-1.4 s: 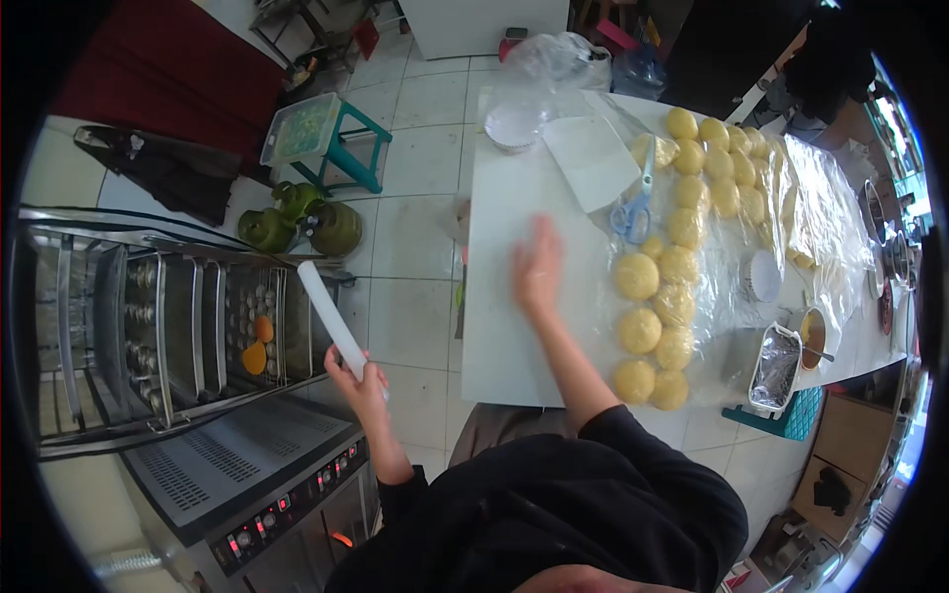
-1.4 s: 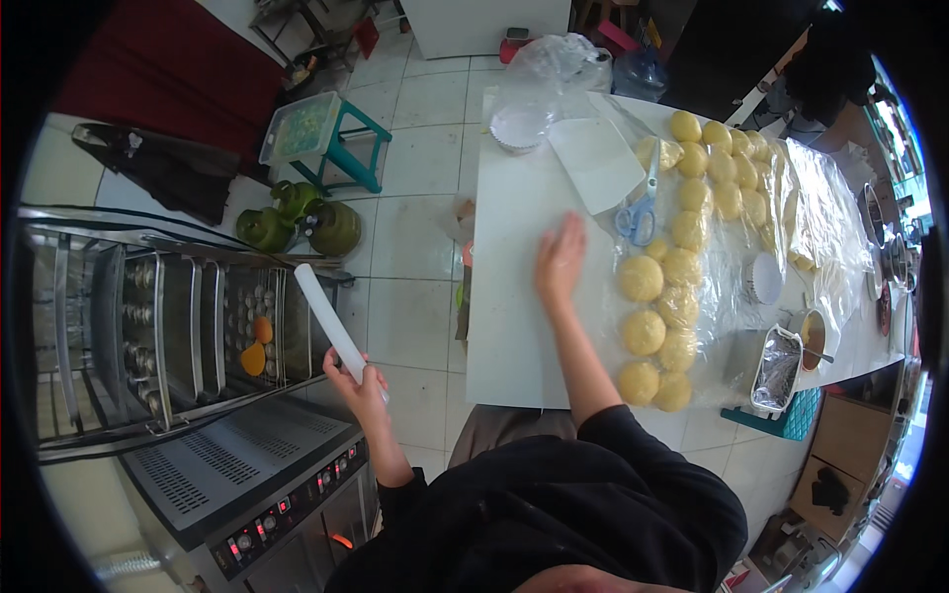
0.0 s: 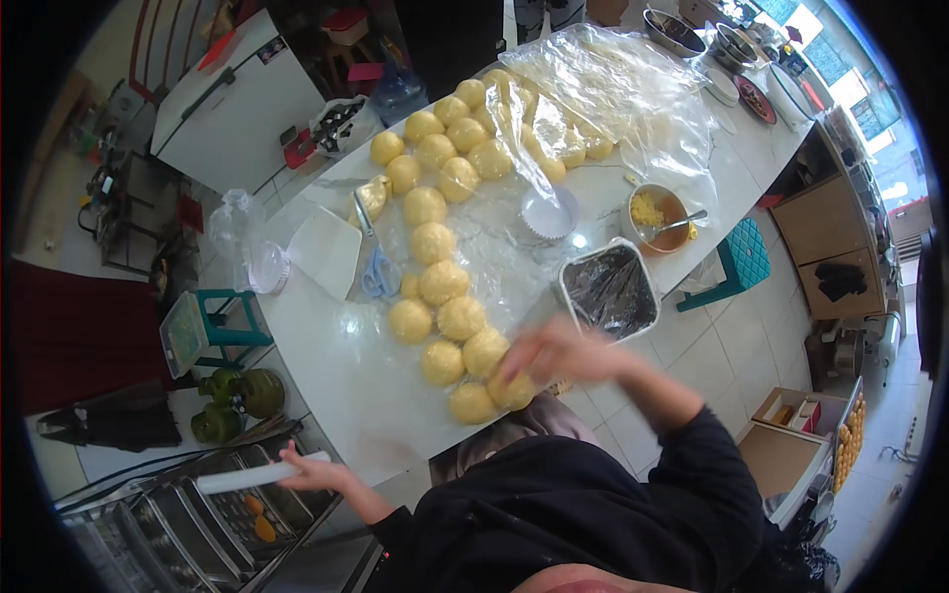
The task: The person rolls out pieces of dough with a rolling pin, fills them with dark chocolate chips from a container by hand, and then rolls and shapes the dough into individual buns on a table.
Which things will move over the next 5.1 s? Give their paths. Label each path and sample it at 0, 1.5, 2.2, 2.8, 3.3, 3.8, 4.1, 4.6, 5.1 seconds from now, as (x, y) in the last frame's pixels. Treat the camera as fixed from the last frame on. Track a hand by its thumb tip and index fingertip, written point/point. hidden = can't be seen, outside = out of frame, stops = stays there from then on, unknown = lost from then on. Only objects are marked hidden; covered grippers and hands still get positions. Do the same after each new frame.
white rolling pin: (259, 474) (270, 412) (343, 353) (352, 375) (380, 418) (293, 472) (284, 507) (282, 503) (276, 473)
yellow dough piece: hidden (348, 400) (357, 381) (356, 379) (352, 384) (364, 375) (357, 396) (309, 330) (319, 347)
left hand: (283, 449)/(273, 455) (287, 438)/(278, 429) (315, 341)/(292, 322) (317, 369)/(314, 367) (376, 427)/(353, 413) (311, 497)/(299, 498) (307, 519)/(298, 522) (304, 518)/(296, 519) (296, 495)/(289, 493)
right hand: (526, 370)/(507, 361) (366, 414)/(344, 389) (342, 321)/(332, 288) (350, 349)/(364, 341) (398, 422)/(380, 393) (355, 370)/(351, 350) (350, 384)/(342, 374) (340, 361)/(320, 344) (342, 437)/(325, 406)

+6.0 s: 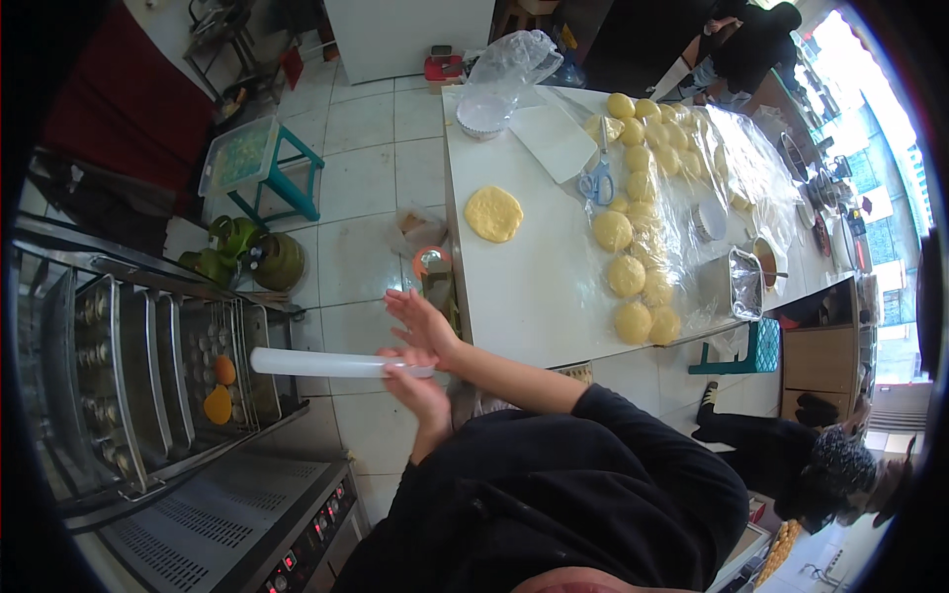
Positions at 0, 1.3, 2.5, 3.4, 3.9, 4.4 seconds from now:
white rolling pin: (341, 365) (500, 244) (488, 226) (414, 268) (465, 303) (359, 312)
yellow dough piece: hidden hidden hidden (718, 192) (710, 189) (758, 203)
left hand: (378, 356)/(394, 348) (478, 261)/(469, 232) (465, 197)/(448, 173) (451, 296)/(443, 299) (496, 325)/(495, 323) (402, 339)/(405, 341)
right hand: (409, 309)/(389, 302) (524, 247)/(526, 220) (499, 199)/(508, 170) (737, 222)/(735, 211) (706, 200)/(703, 174) (758, 213)/(750, 188)

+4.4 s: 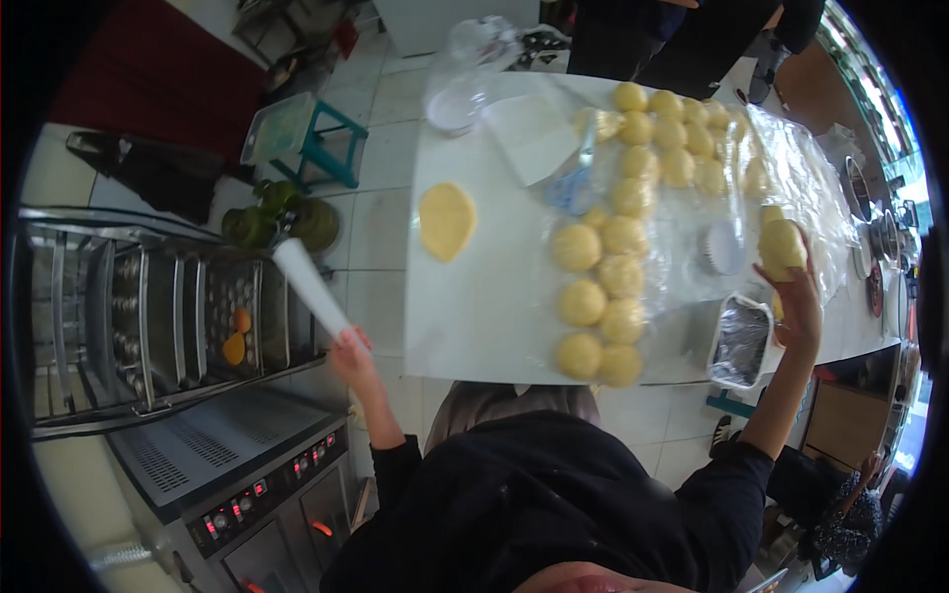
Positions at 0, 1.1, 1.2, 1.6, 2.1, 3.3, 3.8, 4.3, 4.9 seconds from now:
white rolling pin: (316, 295) (423, 269) (426, 270) (427, 291) (424, 369) (329, 308) (440, 303) (445, 270) (440, 338)
yellow dough piece: (781, 248) (456, 305) (458, 306) (459, 307) (452, 311) (471, 308) stops
left hand: (348, 324)/(356, 325) (426, 220)/(417, 212) (428, 232)/(422, 240) (435, 252)/(424, 235) (434, 368)/(436, 350) (342, 331)/(326, 322) (452, 296)/(441, 260) (437, 233)/(433, 243) (459, 301)/(434, 265)
right hand: (780, 261)/(779, 224) (478, 230)/(498, 219) (481, 234)/(501, 241) (485, 249)/(501, 246) (497, 341)/(491, 316) (487, 365)/(477, 331) (506, 295)/(517, 259) (498, 239)/(518, 256) (492, 310)/(511, 271)

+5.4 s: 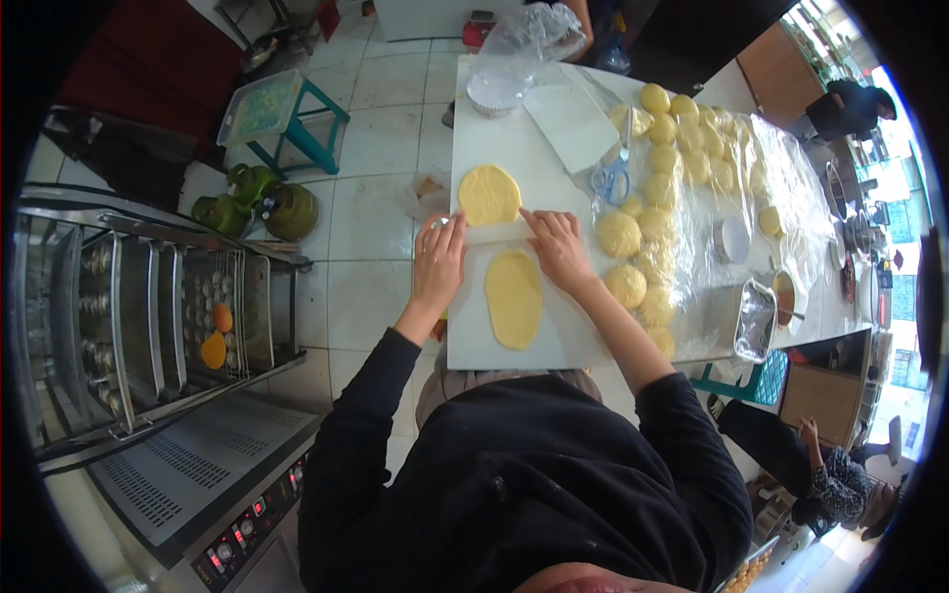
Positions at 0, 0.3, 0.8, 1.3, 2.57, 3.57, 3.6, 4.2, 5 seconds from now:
white rolling pin: (497, 233) (484, 177) (478, 169) (499, 248) (553, 186) stops
clear plastic container cover: (753, 322) (753, 322) (753, 322) (753, 322) (753, 322) (753, 322) (753, 322) (753, 322) (758, 296)
left hand: (468, 249)/(464, 216) (461, 143)/(441, 116) (449, 158)/(439, 171) (465, 254)/(455, 228) (239, 257)/(245, 252) (354, 282)/(356, 279) (351, 267)/(354, 265) (443, 223)/(453, 224) (730, 275)/(734, 262)
right hand: (530, 244)/(521, 213) (500, 139)/(514, 118) (499, 162)/(518, 167) (538, 249)/(535, 219) (243, 405)/(244, 382) (278, 397)/(288, 387) (285, 397)/(294, 385) (748, 376)/(742, 365) (755, 310)/(747, 315)

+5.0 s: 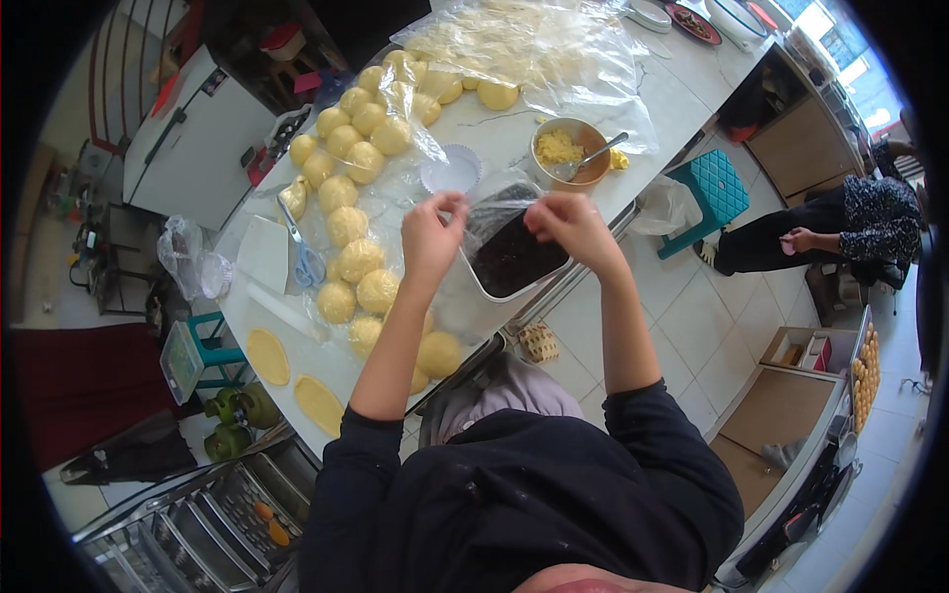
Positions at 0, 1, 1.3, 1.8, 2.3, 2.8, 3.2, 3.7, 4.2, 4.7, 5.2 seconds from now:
handful of dark chocolate chips: hidden (512, 255) (432, 309) (320, 389) (323, 401) stops
left hand: (470, 213)/(466, 196) (300, 370)/(293, 356) (271, 412)/(268, 402) (300, 402)/(305, 373) (339, 402)/(332, 389) (356, 414)/(348, 402) (327, 427)/(318, 416) (302, 425)/(294, 415) (291, 395)/(286, 384) (315, 382)/(311, 370) (306, 389)/(302, 377)
right hand: (533, 213)/(535, 223) (518, 253)/(515, 246) (462, 281)/(460, 270) (334, 381)/(333, 366) (355, 397)/(353, 388) (330, 361)/(324, 355) (285, 319)/(276, 312) (293, 334)/(277, 318) (543, 243)/(541, 216) (518, 276)/(514, 250) (510, 254)/(504, 244)

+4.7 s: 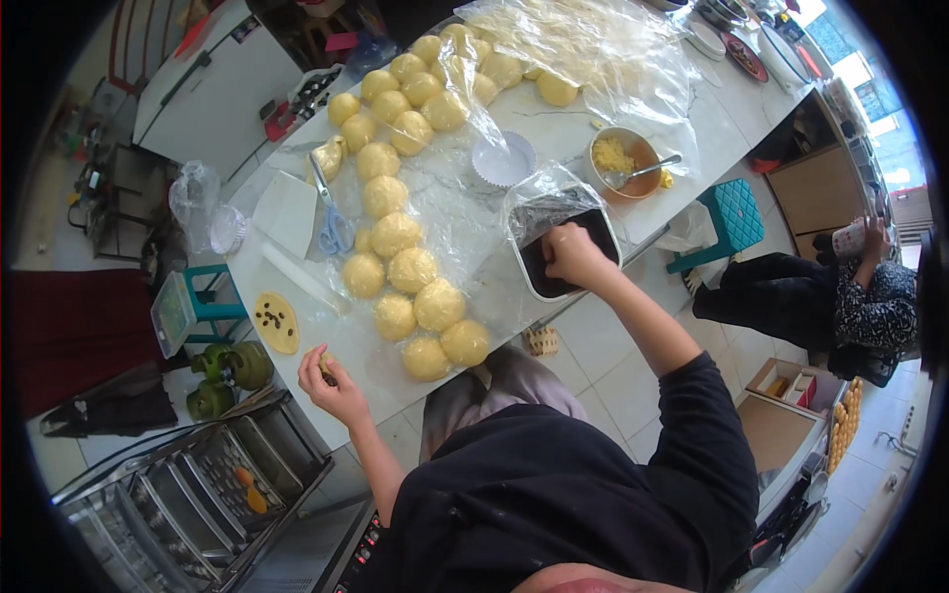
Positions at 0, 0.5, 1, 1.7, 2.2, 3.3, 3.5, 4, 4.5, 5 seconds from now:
handful of dark chocolate chips: hidden (546, 243) (526, 240) (290, 318) (285, 318) (275, 324) stops
left hand: (327, 358)/(324, 344) (317, 365)/(314, 352) (276, 393)/(272, 382) (303, 331)/(285, 308) (326, 347)/(306, 321) (308, 344)/(286, 317) (313, 348)/(294, 320) (269, 414)/(251, 405) (304, 426)/(281, 416) (309, 434)/(286, 420)
right hand: (549, 273)/(549, 247) (548, 250)/(543, 240) (541, 231)/(537, 222) (310, 320)/(299, 299) (304, 312)/(301, 295) (318, 336)/(298, 298) (335, 320)/(313, 283) (536, 225)/(528, 207) (570, 224)/(570, 213) (567, 217)/(562, 208)

